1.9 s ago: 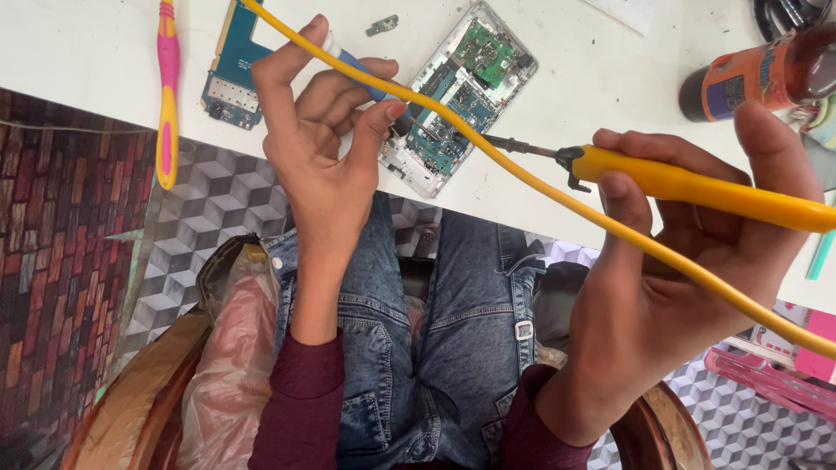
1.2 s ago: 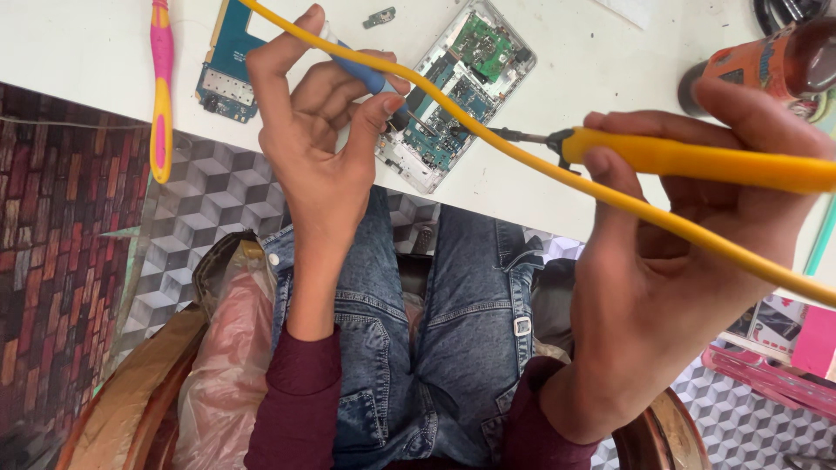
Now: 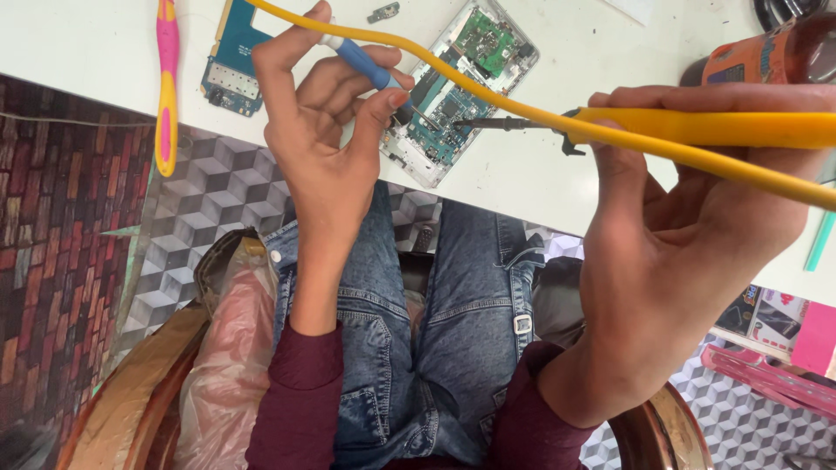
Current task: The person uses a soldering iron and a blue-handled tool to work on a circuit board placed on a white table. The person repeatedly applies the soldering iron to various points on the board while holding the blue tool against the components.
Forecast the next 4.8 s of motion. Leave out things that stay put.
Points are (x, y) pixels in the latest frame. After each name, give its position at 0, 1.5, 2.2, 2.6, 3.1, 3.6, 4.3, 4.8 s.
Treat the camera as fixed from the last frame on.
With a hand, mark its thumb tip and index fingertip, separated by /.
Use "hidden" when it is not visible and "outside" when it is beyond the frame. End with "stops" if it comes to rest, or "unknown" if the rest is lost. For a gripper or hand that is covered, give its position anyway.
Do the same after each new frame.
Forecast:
yellow soldering iron: (673, 128) (706, 104) (710, 107) (704, 116) (699, 113) (735, 108) (760, 97) (764, 4)
blue-handled screwdriver: (370, 69) (371, 56) (371, 57) (359, 36) (302, 41) (316, 59) (335, 83) (316, 83)
left hand: (392, 87)/(321, 24) (390, 77)/(324, 21) (387, 76)/(320, 17) (375, 64)/(308, 1) (333, 57)/outside (457, 175)/(402, 70) (402, 133)/(345, 45) (397, 98)/(340, 31)
right hand: (604, 138)/(696, 102) (626, 88)/(722, 56) (628, 88)/(725, 56) (630, 102)/(722, 57) (643, 102)/(710, 98) (688, 104)/(748, 92) (716, 103)/(784, 79) outside

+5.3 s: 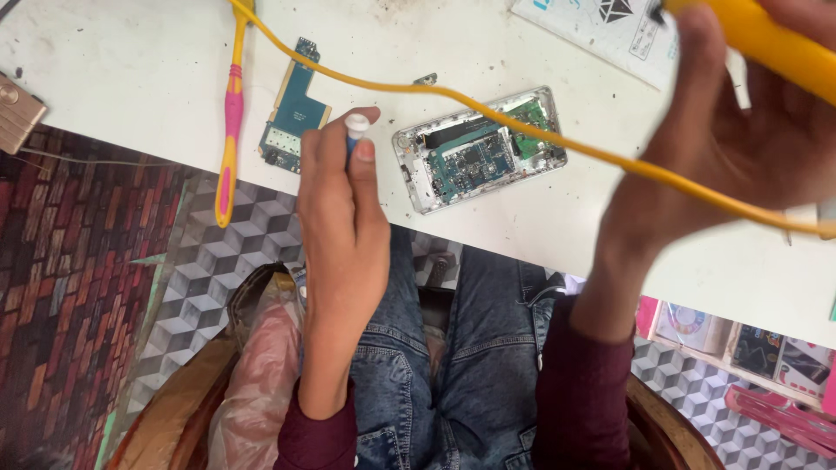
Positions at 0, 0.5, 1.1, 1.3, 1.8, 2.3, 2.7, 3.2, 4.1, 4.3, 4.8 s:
yellow soldering iron: (758, 34) (711, 179) (703, 176) (691, 177) (688, 179) (687, 183) (679, 182) (693, 184) (695, 183) (691, 181) (725, 177)
blue-handled screwdriver: (353, 144) (378, 150) (391, 151) (390, 153) (391, 148) (390, 148) (388, 151) (388, 147) (386, 144) (384, 141) (377, 145)
left hand: (363, 136)/(364, 120) (390, 146)/(379, 125) (395, 151)/(401, 132) (398, 151)/(402, 131) (400, 148)/(400, 125) (399, 147)/(403, 129) (405, 151)/(406, 134) (403, 147)/(398, 126) (402, 145)/(398, 120) (399, 143)/(395, 120) (396, 147)/(390, 123)
right hand: (716, 13)/outside (673, 187)/(752, 166) (663, 177)/(739, 166) (654, 187)/(733, 168) (653, 187)/(736, 166) (639, 192)/(710, 176) (634, 186)/(717, 170) (642, 190)/(723, 181) (647, 188)/(727, 177) (657, 182)/(755, 150) (691, 147)/(755, 175)

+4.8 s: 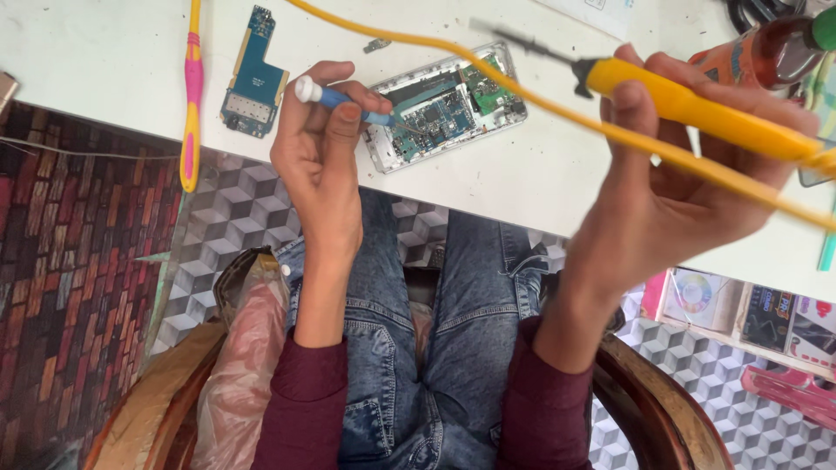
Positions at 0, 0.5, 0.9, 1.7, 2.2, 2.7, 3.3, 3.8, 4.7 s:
yellow soldering iron: (673, 101) outside outside (663, 71) (647, 79) (647, 82) (649, 84) (658, 87) (660, 92)
right hand: (639, 73)/(700, 93) outside outside (634, 92)/(711, 59) (611, 102)/(683, 79) (610, 106)/(680, 78) (612, 105)/(671, 89) (627, 114)/(770, 57) (626, 126)/(744, 55)

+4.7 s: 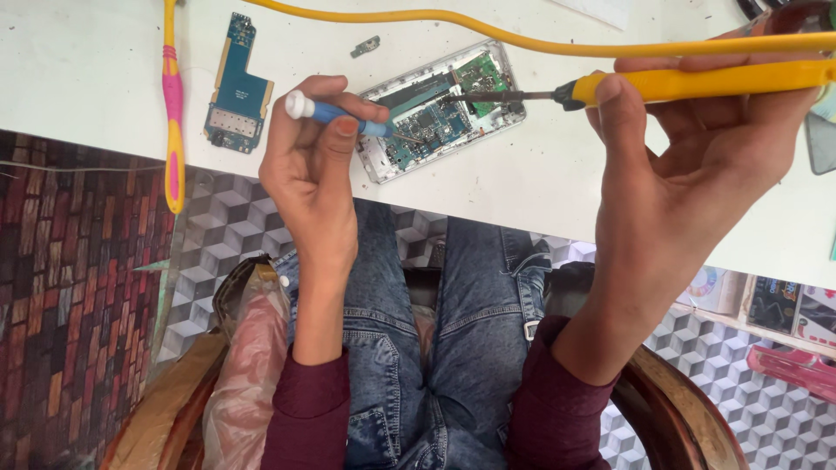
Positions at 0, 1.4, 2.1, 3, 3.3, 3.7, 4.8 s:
yellow soldering iron: (653, 86) (656, 78) (641, 94) (628, 101) (662, 102) (649, 101) (651, 95)
right hand: (619, 123)/(742, 43) (614, 97)/(710, 47) (609, 123)/(667, 93) (585, 119)/(705, 56) (622, 115)/(702, 88) (609, 129)/(684, 88) (616, 111)/(687, 85)

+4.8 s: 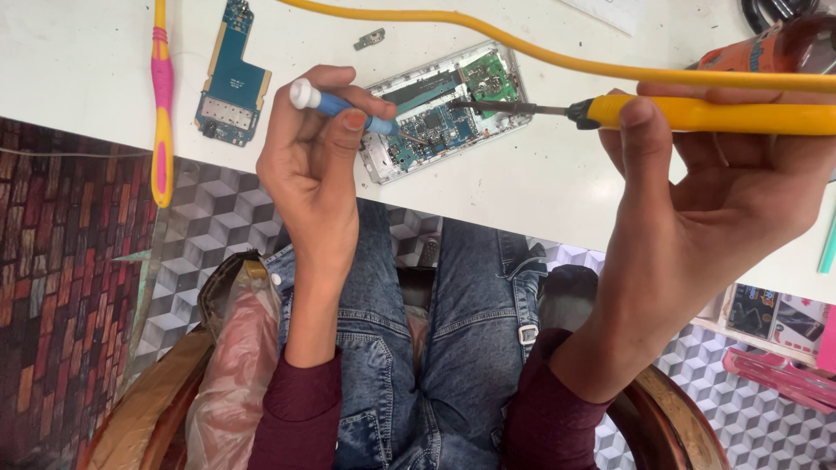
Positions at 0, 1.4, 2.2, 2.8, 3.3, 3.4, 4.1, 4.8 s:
yellow soldering iron: (679, 114) (653, 118) (668, 114) (667, 114) (673, 109) (671, 109) (657, 103) (680, 123)
blue-handled screwdriver: (341, 108) (338, 104) (342, 101) (343, 103) (342, 101) (341, 101) (329, 89) (338, 107)
right hand: (641, 128)/(718, 106) (615, 148)/(752, 95) (614, 133)/(730, 93) (617, 127)/(756, 84) (624, 123)/(742, 88) (623, 117)/(743, 84) (604, 123)/(736, 81) (631, 114)/(716, 96)

